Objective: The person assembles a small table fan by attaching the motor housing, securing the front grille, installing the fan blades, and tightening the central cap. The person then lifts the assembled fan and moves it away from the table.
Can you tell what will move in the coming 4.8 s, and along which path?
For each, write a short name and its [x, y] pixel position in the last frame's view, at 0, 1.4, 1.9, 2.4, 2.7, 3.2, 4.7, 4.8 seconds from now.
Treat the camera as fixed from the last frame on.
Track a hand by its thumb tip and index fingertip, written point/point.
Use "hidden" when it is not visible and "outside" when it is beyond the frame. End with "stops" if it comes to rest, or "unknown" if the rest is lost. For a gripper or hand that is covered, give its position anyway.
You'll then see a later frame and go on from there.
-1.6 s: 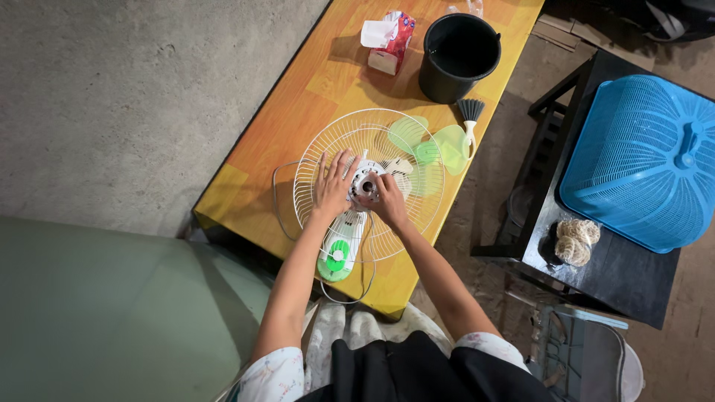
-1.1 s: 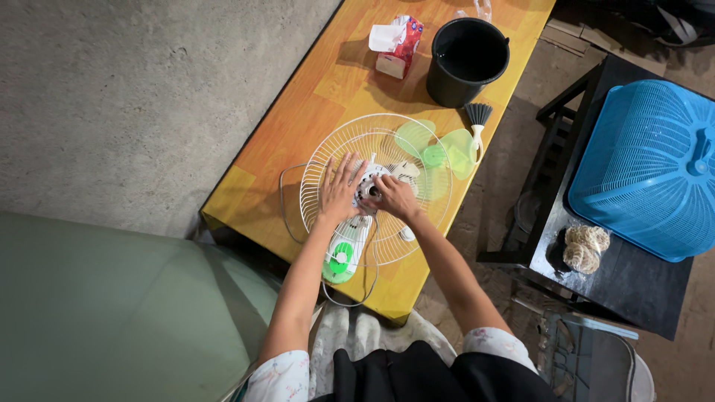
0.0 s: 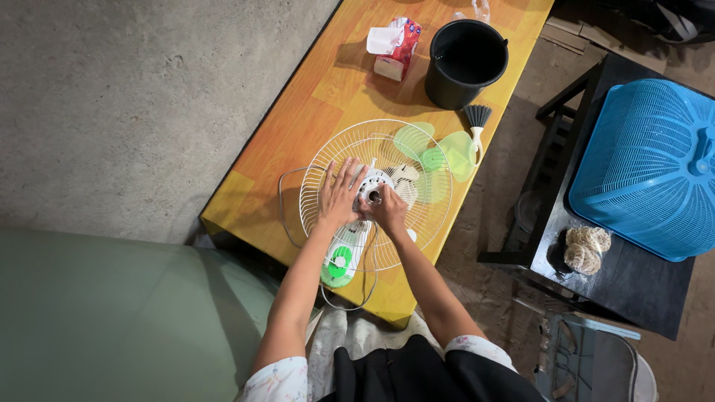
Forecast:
left hand: [358, 216]/[366, 166] [324, 154]/[315, 131] [355, 225]/[357, 161] [356, 225]/[359, 161] [358, 225]/[360, 161] [357, 225]/[362, 161] [411, 182]/[400, 175] [418, 177]/[410, 173]
right hand: [360, 197]/[380, 186] [363, 206]/[373, 178] [366, 206]/[375, 178] [361, 206]/[378, 181] [363, 202]/[378, 182] [360, 203]/[379, 183] [420, 205]/[424, 199] [431, 194]/[435, 190]

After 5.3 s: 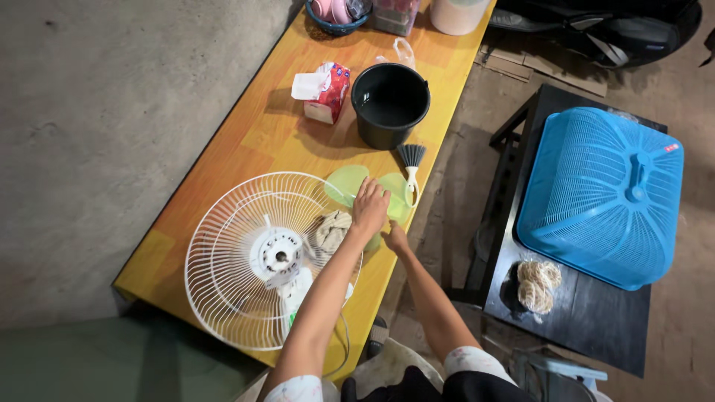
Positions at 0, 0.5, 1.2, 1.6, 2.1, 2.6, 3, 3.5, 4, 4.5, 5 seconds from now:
white table fan with wire grille: [281, 267] [294, 260] [285, 274] [285, 274] [285, 274] [285, 274] [285, 274] [287, 278] [292, 273] [292, 275] [288, 278]
green three-blade fan propeller: [377, 198] [379, 185] [367, 176] [320, 225] [346, 232] [344, 241] [324, 248] [316, 253] [313, 253] [313, 255] [356, 226]
left hand: [383, 200]/[385, 194] [387, 182]/[386, 170] [310, 188]/[315, 179] [276, 217]/[292, 202] [254, 234]/[281, 226] [326, 246]/[318, 229] [245, 226]/[238, 208] [245, 203]/[233, 195] [275, 194]/[254, 184] [266, 193]/[257, 184] [236, 186]/[246, 184]
right hand: [375, 229]/[388, 213] [384, 216]/[383, 214] [390, 221]/[389, 212] [330, 259]/[351, 223] [344, 252]/[345, 222] [361, 252]/[348, 219] [313, 270]/[329, 228] [310, 275]/[317, 235] [308, 278]/[312, 236] [309, 276]/[312, 238] [350, 260]/[351, 221]

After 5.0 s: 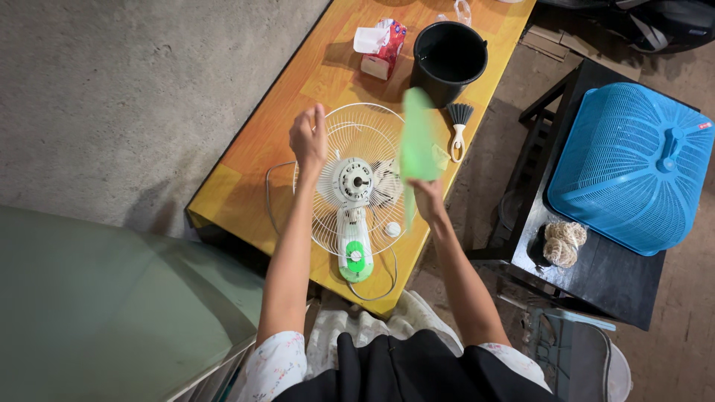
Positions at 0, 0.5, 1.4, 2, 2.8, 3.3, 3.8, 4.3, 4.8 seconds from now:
green three-blade fan propeller: [417, 154] [422, 156] [424, 153] [386, 173] [374, 179] [374, 177] [373, 181] [368, 180] [364, 179]
left hand: [319, 104]/[320, 108] [409, 148]/[409, 141] [411, 161]/[411, 153] [298, 111]/[305, 105] [310, 102]/[323, 113] [319, 106]/[329, 122] [336, 106]/[331, 114] [340, 110]/[331, 115] [341, 117]/[327, 116]
right hand: [411, 182]/[411, 151] [444, 164]/[416, 146] [446, 170]/[428, 153] [378, 194]/[392, 154] [364, 197]/[379, 163] [370, 197]/[381, 164] [363, 202]/[379, 164] [356, 196]/[373, 163] [351, 197]/[370, 165]

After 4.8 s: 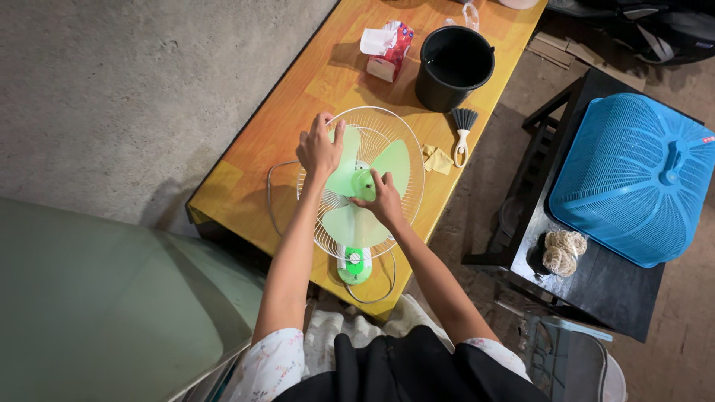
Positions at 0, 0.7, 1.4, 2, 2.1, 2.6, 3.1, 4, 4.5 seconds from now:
white round blade cap: [395, 230] [395, 230] [395, 230] [395, 230] [395, 230] [395, 230] [388, 214] [376, 185] [366, 185]
left hand: [343, 123]/[330, 121] [345, 116]/[333, 118] [343, 113]/[331, 118] [350, 121]/[334, 107] [357, 130]/[345, 110] [399, 191]/[399, 191] [407, 219]/[410, 212] [355, 181]/[349, 170] [331, 179]/[330, 157]
right hand: [352, 203]/[372, 170] [356, 204]/[369, 171] [358, 202]/[371, 166] [361, 201]/[370, 169] [367, 197]/[375, 170] [421, 221]/[419, 226] [391, 237]/[389, 228] [372, 192]/[384, 178] [363, 194]/[366, 177]

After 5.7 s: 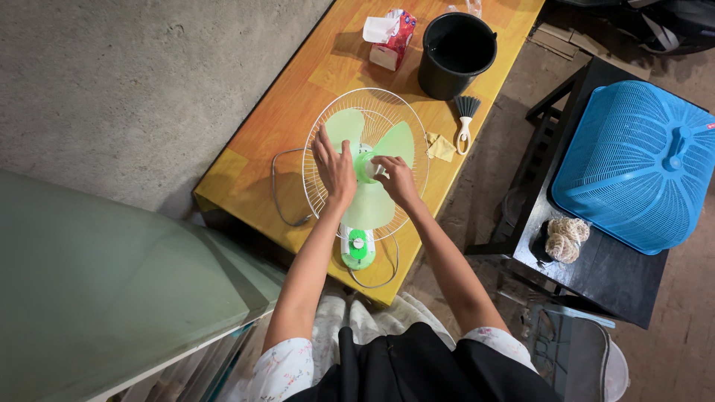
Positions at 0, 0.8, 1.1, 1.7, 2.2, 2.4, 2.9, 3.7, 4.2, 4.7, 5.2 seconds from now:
right hand: [374, 177]/[373, 161] [375, 177]/[374, 161] [371, 174]/[380, 157] [372, 176]/[379, 160] [371, 173]/[380, 159] [375, 178]/[383, 155] [374, 175]/[379, 160] [377, 178]/[379, 160] [385, 180]/[379, 165] [384, 180]/[385, 161] [379, 172]/[388, 158]

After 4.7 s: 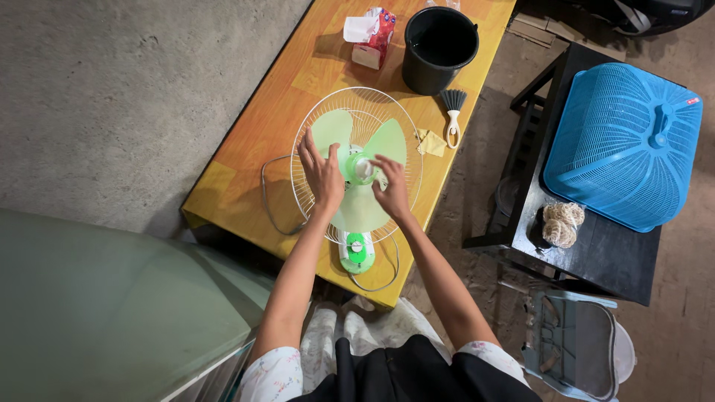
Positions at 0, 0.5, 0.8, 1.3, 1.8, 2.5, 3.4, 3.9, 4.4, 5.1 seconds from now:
right hand: [373, 181]/[372, 162] [367, 173]/[376, 159] [368, 176]/[369, 159] [365, 167]/[373, 156] [364, 168]/[375, 159] [360, 174]/[369, 162] [355, 162]/[373, 163] [356, 170]/[369, 166] [364, 166]/[376, 163] [356, 171]/[368, 167]

